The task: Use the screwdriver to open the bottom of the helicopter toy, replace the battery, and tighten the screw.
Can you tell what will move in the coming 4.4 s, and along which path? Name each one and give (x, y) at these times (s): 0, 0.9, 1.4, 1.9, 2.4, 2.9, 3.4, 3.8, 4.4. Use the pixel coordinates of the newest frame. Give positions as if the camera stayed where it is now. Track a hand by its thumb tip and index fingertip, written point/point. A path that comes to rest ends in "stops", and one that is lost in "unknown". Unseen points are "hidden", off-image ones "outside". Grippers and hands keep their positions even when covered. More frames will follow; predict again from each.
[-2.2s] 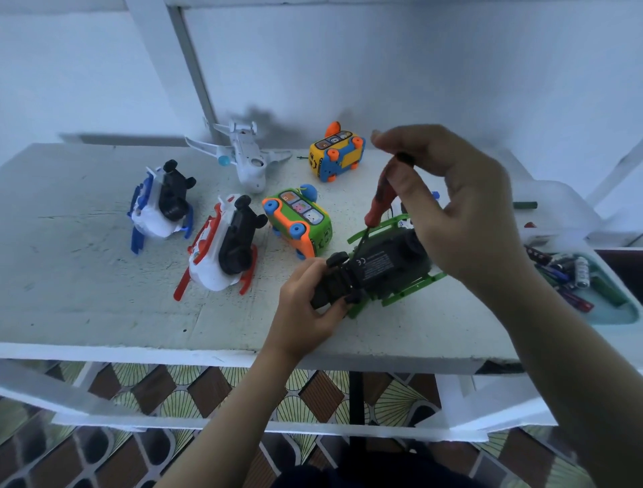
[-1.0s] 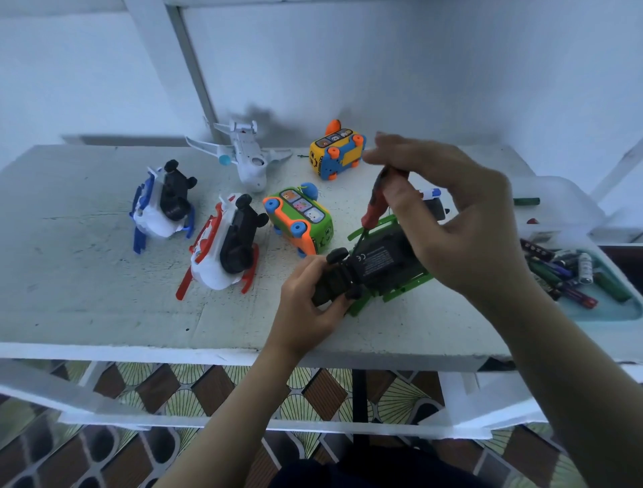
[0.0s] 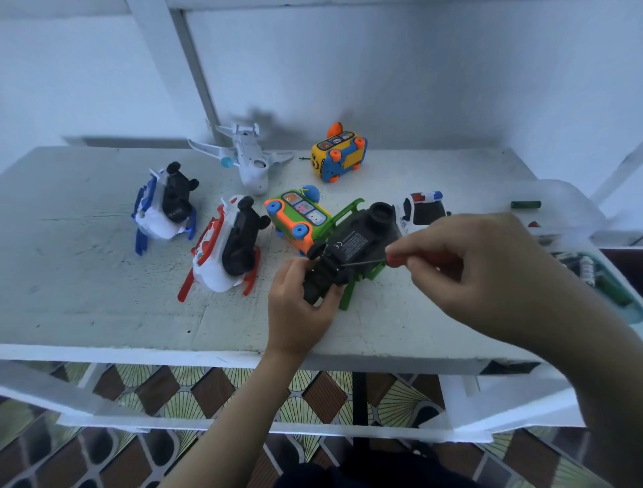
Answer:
red-handled screwdriver: (398, 260) (392, 282) (395, 286) (383, 294) (393, 286) (375, 306) (402, 259) (397, 226) (383, 228)
right hand: (405, 259)/(377, 257) (394, 287)/(371, 290) (393, 290)/(376, 295) (378, 298)/(373, 300) (393, 282)/(378, 290) (373, 317)/(363, 311) (398, 262)/(401, 241) (399, 221)/(408, 196) (386, 228)/(390, 203)

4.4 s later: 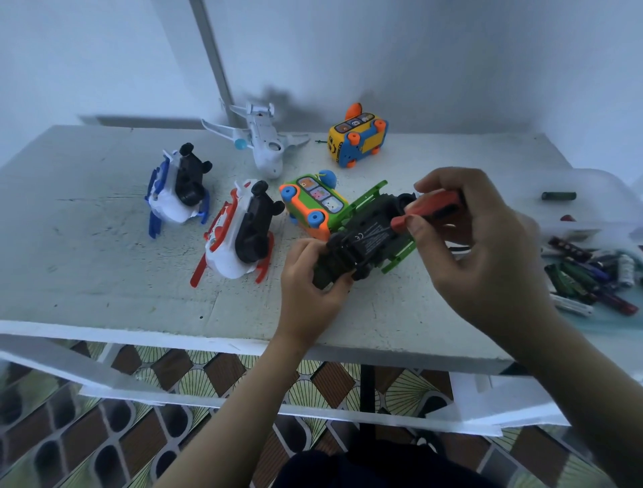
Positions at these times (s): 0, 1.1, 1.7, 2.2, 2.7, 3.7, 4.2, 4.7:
red-handled screwdriver: (408, 219) (386, 209) (382, 211) (378, 212) (378, 217) (395, 193) (392, 197) (388, 197)
right hand: (412, 219)/(417, 192) (394, 166)/(395, 150) (382, 174)/(388, 146) (379, 171)/(376, 142) (384, 183)/(364, 156) (417, 163)/(403, 123) (405, 167)/(394, 120) (403, 163)/(399, 109)

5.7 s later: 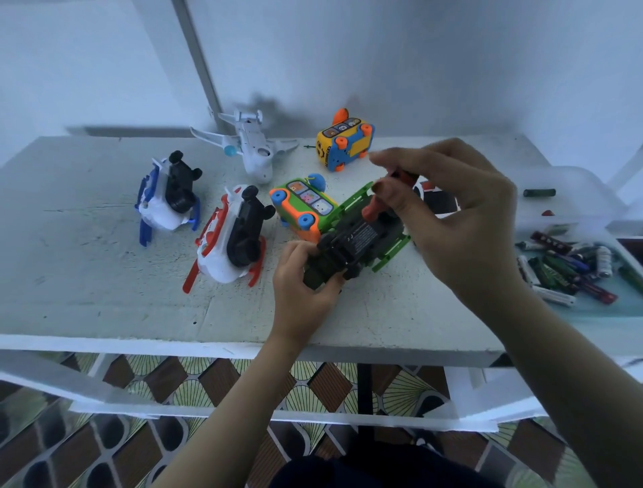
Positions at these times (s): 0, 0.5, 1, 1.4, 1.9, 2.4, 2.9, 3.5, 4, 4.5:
green and black toy helicopter: (361, 237) (359, 232) (350, 226) (350, 226) (352, 228) (354, 229) stops
red-handled screwdriver: (377, 206) (402, 243) (386, 270) (403, 260) (392, 269) (375, 294) (397, 238) (394, 225) (376, 202) (361, 190)
right hand: (380, 172)/(375, 144) (398, 251)/(389, 238) (380, 276)/(380, 269) (401, 264)/(403, 271) (390, 267)/(393, 282) (376, 298)/(376, 303) (407, 240)/(415, 224) (403, 215)/(409, 208) (388, 198)/(389, 142) (374, 154)/(364, 140)

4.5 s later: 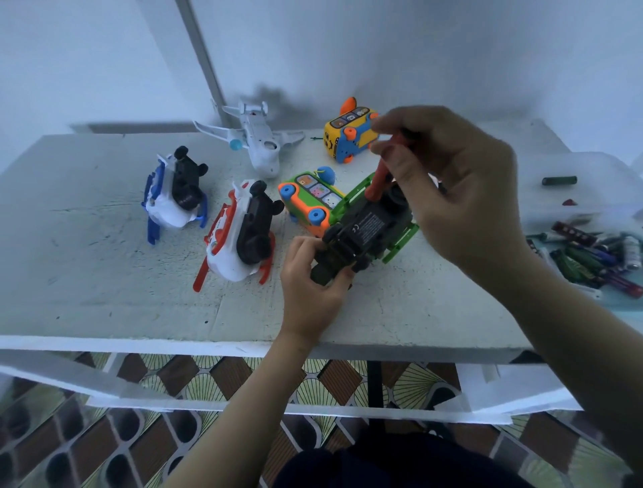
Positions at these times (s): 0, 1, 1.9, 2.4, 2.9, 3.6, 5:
red-handled screwdriver: (379, 184) (382, 177) (377, 175) (367, 176) (374, 177) (367, 183) (407, 206)
right hand: (393, 145)/(383, 131) (390, 129)/(389, 75) (376, 130)/(372, 98) (371, 140)/(351, 110) (387, 134)/(369, 110) (368, 137)/(352, 104) (402, 210)/(389, 177)

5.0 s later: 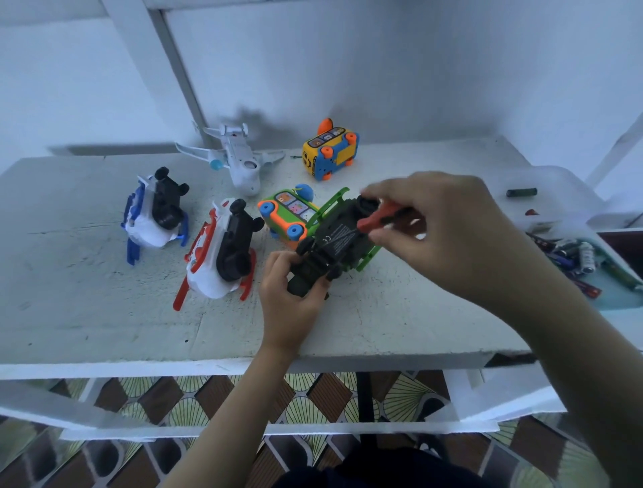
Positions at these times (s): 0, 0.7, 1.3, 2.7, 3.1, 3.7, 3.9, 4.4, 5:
green and black toy helicopter: (341, 237) (341, 236) (342, 238) (346, 241) (348, 242) (345, 244) (356, 231) (434, 148) (523, 132)
red-handled screwdriver: (374, 220) (373, 286) (377, 281) (394, 264) (397, 287) (466, 231) (483, 220) (557, 161) (622, 165)
red battery: hidden hidden hidden hidden hidden (362, 244) (379, 230) (504, 130) (595, 112)
white battery: hidden hidden hidden hidden hidden (345, 236) (354, 224) (432, 143) (524, 128)
left hand: (326, 278)/(310, 267) (326, 274)/(309, 267) (330, 276)/(311, 269) (336, 278)/(312, 270) (340, 278)/(313, 270) (338, 273)/(318, 252) (354, 259)/(324, 241) (424, 177)/(393, 162) (495, 153)/(486, 133)
right hand: (369, 224)/(357, 194) (367, 290)/(352, 273) (375, 277)/(365, 286) (395, 262)/(392, 270) (388, 292)/(392, 291) (457, 239)/(463, 241) (477, 223)/(481, 229) (556, 166)/(553, 168) (629, 164)/(612, 176)

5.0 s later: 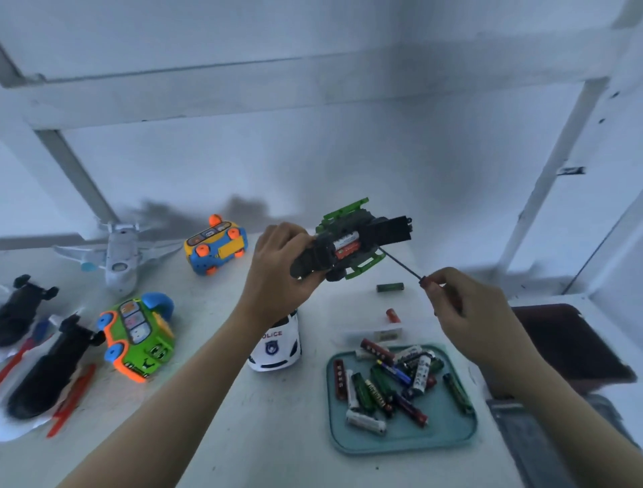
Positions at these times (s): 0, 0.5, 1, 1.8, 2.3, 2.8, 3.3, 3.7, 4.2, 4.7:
green and black toy helicopter: (346, 244) (368, 244) (371, 247) (369, 253) (373, 243) (360, 246) (369, 253) (361, 251) (369, 250) (359, 245)
red-handled screwdriver: (426, 282) (432, 283) (436, 286) (416, 301) (402, 306) (431, 309) (432, 279) (446, 301) (407, 293) (396, 302)
red battery: (349, 250) (370, 253) (372, 256) (371, 262) (377, 253) (357, 318) stops
white battery: (346, 240) (367, 246) (370, 248) (369, 254) (375, 244) (363, 250) (370, 255) (372, 287) hidden hidden
left hand: (322, 264)/(309, 247) (346, 263)/(337, 245) (350, 268)/(341, 245) (349, 272)/(342, 252) (355, 265)/(344, 247) (340, 267)/(333, 253) (350, 274)/(340, 255) (342, 272)/(333, 255) (349, 273)/(341, 251) (343, 268)/(333, 253)
right hand: (428, 283)/(422, 291) (434, 284)/(429, 291) (438, 289)/(430, 294) (419, 302)/(407, 303) (395, 306)/(397, 313) (427, 308)/(425, 318) (429, 280)/(423, 286) (443, 300)/(438, 306) (401, 295)/(397, 298) (397, 303)/(388, 309)

